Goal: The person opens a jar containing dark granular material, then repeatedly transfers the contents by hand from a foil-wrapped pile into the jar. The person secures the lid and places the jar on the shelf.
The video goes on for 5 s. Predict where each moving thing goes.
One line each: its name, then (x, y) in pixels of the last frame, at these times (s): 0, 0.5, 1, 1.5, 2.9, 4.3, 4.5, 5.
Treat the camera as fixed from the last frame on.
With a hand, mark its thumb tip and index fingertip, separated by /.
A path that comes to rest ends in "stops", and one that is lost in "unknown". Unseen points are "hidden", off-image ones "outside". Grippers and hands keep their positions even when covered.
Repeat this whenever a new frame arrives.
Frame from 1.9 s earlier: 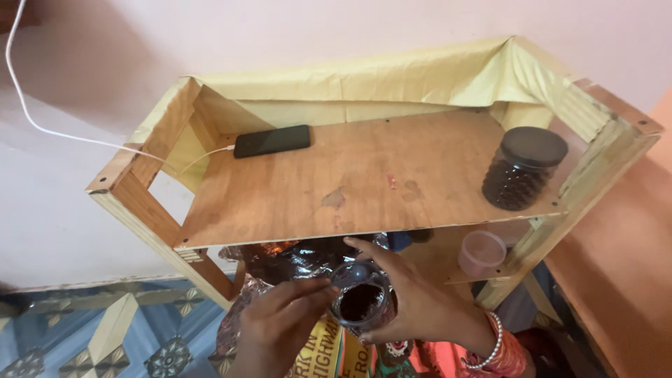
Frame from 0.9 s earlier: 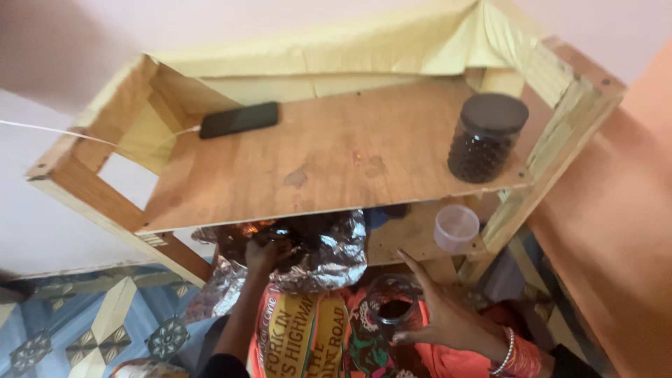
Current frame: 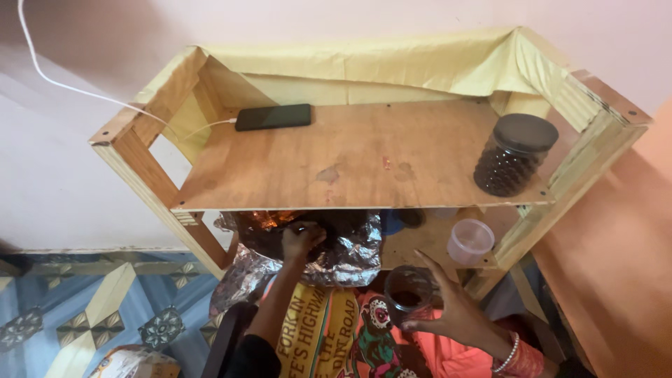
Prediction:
small metal spoon: (313, 228) (317, 229) (319, 225) hidden (392, 302) hidden hidden hidden
left hand: (314, 226)/(315, 224) (310, 235)/(313, 228) (310, 233)/(315, 226) (374, 303)/(384, 288) (371, 314)/(383, 302) (326, 236)/(327, 232) (325, 241)/(336, 228) (334, 232)/(331, 229)

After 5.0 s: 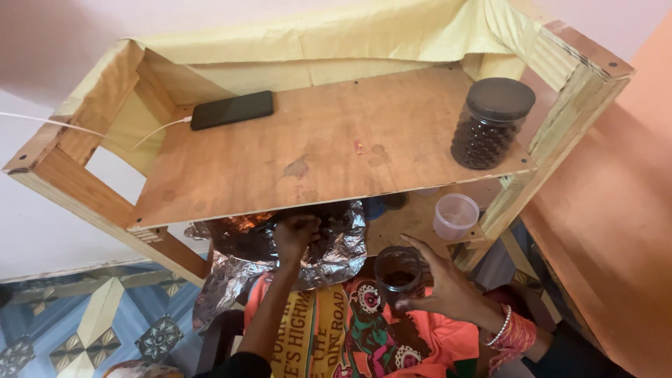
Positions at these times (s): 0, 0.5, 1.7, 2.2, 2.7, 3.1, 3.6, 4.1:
open clear jar of dark granules: (400, 274) (398, 273) (394, 282) (391, 286) (393, 280) stops
small metal spoon: hidden hidden (385, 287) (378, 283) (286, 244) (287, 236) (288, 228) (289, 222)
left hand: (316, 221)/(313, 218) (299, 219)/(304, 211) (359, 309)/(368, 293) (365, 297)/(370, 286) (281, 250)/(285, 243) (280, 234)/(287, 233) (283, 221)/(286, 217) (293, 223)/(295, 219)
right hand: (398, 307)/(401, 234) (399, 305)/(402, 236) (392, 320)/(394, 243) (391, 322)/(389, 246) (394, 316)/(394, 241) (395, 315)/(395, 241) stops

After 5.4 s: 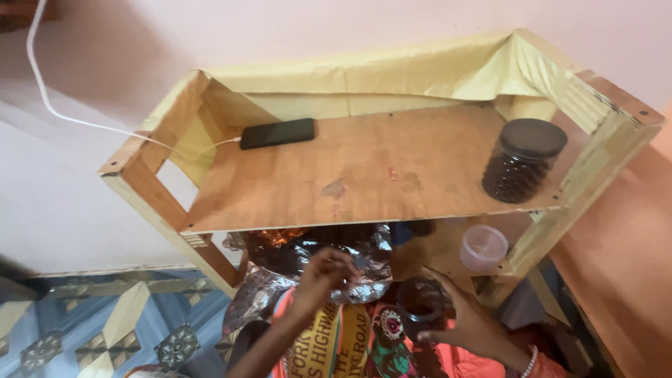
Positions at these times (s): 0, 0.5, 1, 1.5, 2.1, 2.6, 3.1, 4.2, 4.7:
open clear jar of dark granules: (421, 306) (421, 310) (434, 300) (432, 312) (430, 300) (431, 296) (431, 297) (435, 295) (428, 302)
left hand: (348, 268)/(350, 262) (389, 343)/(402, 318) (336, 273)/(342, 263) (319, 268)/(321, 260) (334, 263)/(333, 254) (323, 242)/(316, 226) (309, 227)/(307, 227) (302, 247)/(311, 238) (344, 258)/(350, 254)
right hand: (420, 338)/(422, 266) (421, 348)/(423, 270) (430, 333)/(437, 263) (430, 347)/(429, 276) (429, 332)/(434, 264) (427, 328)/(432, 260) (428, 328)/(434, 261) (431, 322)/(437, 264) (427, 332)/(432, 269)

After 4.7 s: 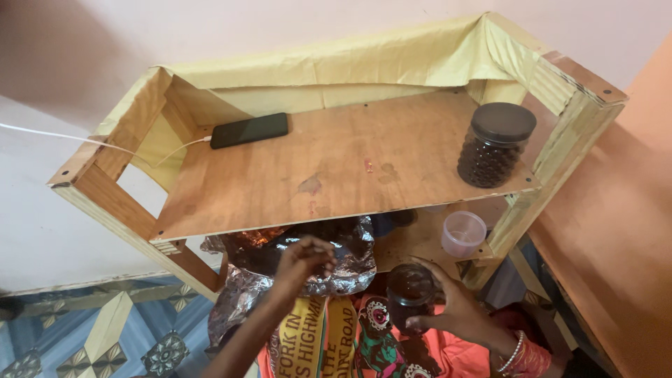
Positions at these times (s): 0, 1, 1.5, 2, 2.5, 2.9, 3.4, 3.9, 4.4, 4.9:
left hand: (325, 256)/(330, 251) (325, 262)/(329, 253) (316, 261)/(313, 250) (305, 259)/(302, 262) (301, 254)/(301, 253) (335, 260)/(332, 255) (300, 230)/(303, 229) (297, 231)/(296, 226) (299, 224)/(299, 221) (310, 231)/(309, 226)

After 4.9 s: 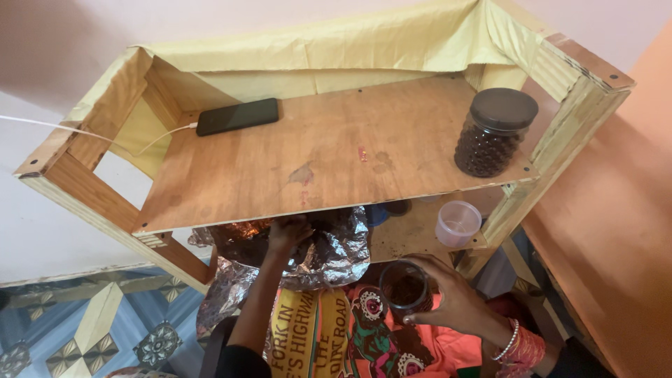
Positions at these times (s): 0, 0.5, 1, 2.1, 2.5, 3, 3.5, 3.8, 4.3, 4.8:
left hand: (302, 221)/(302, 216) (298, 222)/(304, 218) (370, 297)/(379, 279) (306, 241)/(320, 224) (298, 241)/(312, 219) (289, 253)/(297, 240) (283, 251)/(283, 247) (285, 253)/(281, 250) (270, 241)/(272, 244) (280, 230)/(285, 224)

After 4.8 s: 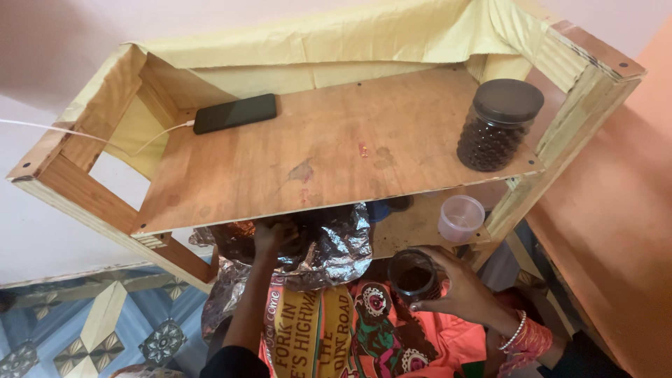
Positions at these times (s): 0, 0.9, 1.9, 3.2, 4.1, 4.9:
left hand: (282, 227)/(287, 221) (283, 229)/(285, 225) (295, 234)/(292, 226) (297, 250)/(297, 240) (308, 238)/(312, 230) (295, 217)/(291, 210)

